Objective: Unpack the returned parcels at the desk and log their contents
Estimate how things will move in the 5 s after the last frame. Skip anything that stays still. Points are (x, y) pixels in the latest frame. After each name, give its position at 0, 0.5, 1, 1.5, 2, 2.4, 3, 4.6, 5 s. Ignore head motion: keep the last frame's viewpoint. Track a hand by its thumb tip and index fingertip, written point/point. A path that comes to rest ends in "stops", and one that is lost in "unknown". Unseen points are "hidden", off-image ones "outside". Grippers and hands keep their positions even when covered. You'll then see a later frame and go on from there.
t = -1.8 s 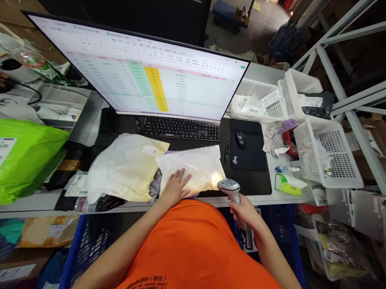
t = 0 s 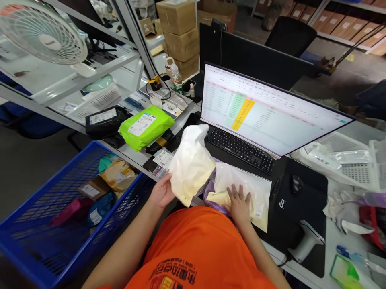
flat white and yellow plastic pouch: (241, 193) (241, 193) (254, 190) (257, 182) (274, 182) (241, 182) (247, 182) (252, 186) (252, 168)
bulging white and yellow plastic pouch: (192, 165) (205, 173) (198, 173) (195, 152) stops
left hand: (174, 173)/(181, 166) (183, 179)/(185, 175) (176, 162)/(178, 154) (225, 173)/(228, 169) (246, 183)/(243, 188) (209, 167)/(205, 172) (222, 174)/(218, 178) (233, 184)/(234, 184) (232, 166)/(233, 168)
right hand: (226, 202)/(228, 188) (231, 193)/(237, 182) (246, 189)/(245, 182) (238, 171)/(236, 170) (245, 181)/(242, 181) (276, 183)/(273, 186) (243, 178)/(241, 172) unknown

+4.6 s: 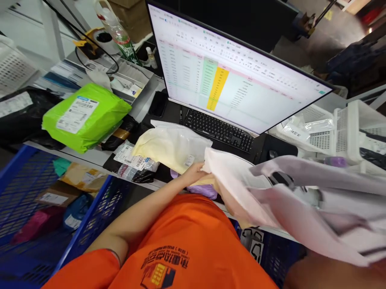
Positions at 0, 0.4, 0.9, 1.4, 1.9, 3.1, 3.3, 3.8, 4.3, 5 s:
flat white and yellow plastic pouch: (228, 178) (230, 154) (221, 172) stops
left hand: (211, 173)/(213, 172) (211, 152)/(212, 153) unknown

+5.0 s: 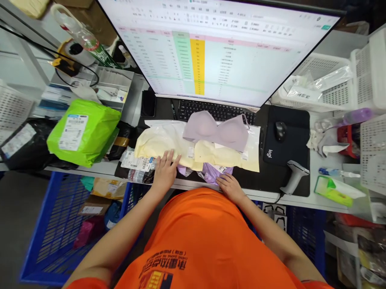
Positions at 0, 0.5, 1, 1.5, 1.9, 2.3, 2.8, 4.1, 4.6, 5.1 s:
purple mailer bag: (212, 173) (211, 179) (208, 181) (208, 183) (234, 197) (253, 203) (212, 178) (214, 175) (215, 170) (211, 168)
left hand: (175, 167)/(180, 154) (186, 164)/(191, 154) (205, 185)/(215, 184) (205, 189)/(212, 186) (224, 213)/(229, 206) (205, 166)/(210, 161) (214, 180)/(217, 171) (214, 171)/(220, 162) (221, 163)/(218, 151) (216, 174)/(213, 161)
right hand: (221, 186)/(215, 182) (224, 203)/(217, 196) (217, 205)/(210, 203) (231, 187)/(236, 180) (258, 188)/(251, 188) (272, 175)/(271, 185) (219, 152)/(215, 150) (215, 149)/(211, 147) (218, 142)/(213, 142) (224, 149)/(216, 148)

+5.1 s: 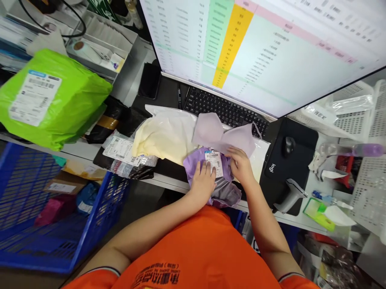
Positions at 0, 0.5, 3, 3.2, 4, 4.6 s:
purple mailer bag: (211, 174) (211, 178) (207, 239) stops
black smartphone: (150, 80) (150, 80) (201, 207) (197, 208) (204, 242) (193, 245)
right hand: (232, 158)/(223, 154) (215, 164)/(215, 152) (178, 226)/(203, 189) (180, 242)/(206, 201) outside/(215, 232) outside/(198, 232)

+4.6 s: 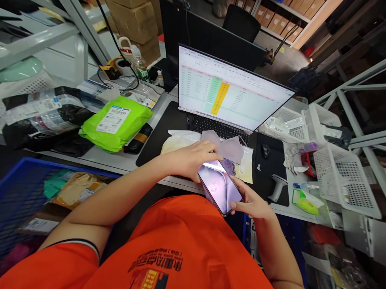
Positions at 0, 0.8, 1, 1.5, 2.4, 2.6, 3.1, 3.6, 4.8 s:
black smartphone: (220, 186) (216, 178) (215, 175) (219, 168) (215, 177) (213, 183) (207, 177) (203, 177) (202, 176)
left hand: (204, 180)/(223, 162) (210, 177)/(229, 153) (207, 178)/(226, 146) (209, 175)/(215, 129) (207, 182)/(219, 138) (205, 185)/(224, 145) (200, 181)/(218, 144) (195, 182)/(216, 146) (192, 180)/(212, 144)
right hand: (229, 205)/(222, 175) (213, 176)/(215, 173) (225, 175)/(219, 168) (236, 179)/(234, 163) (230, 177)/(223, 177) (216, 174)/(215, 182) (206, 166)/(209, 176) (202, 168)/(209, 176) (216, 182)/(205, 171)

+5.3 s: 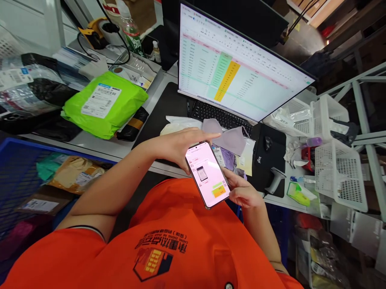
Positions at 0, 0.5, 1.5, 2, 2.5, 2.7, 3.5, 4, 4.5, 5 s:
black smartphone: (207, 174) (218, 166) (234, 157) (264, 158) (289, 169) (297, 175) (296, 177) (291, 175) (288, 173) (271, 167)
left hand: (196, 175)/(222, 136) (205, 170)/(222, 132) (225, 166)/(227, 128) (248, 166)/(263, 116) (261, 181)/(292, 114) (267, 187)/(303, 117) (269, 187)/(303, 118) (265, 186)/(292, 119) (262, 182)/(282, 118) (248, 174)/(276, 137)
right hand: (228, 198)/(213, 166) (232, 165)/(226, 159) (250, 162)/(255, 145) (284, 161)/(287, 147) (316, 176)/(312, 153) (326, 182)/(321, 155) (327, 185)/(314, 157) (319, 182)/(309, 158) (317, 181)/(308, 158) (301, 160)/(291, 156)

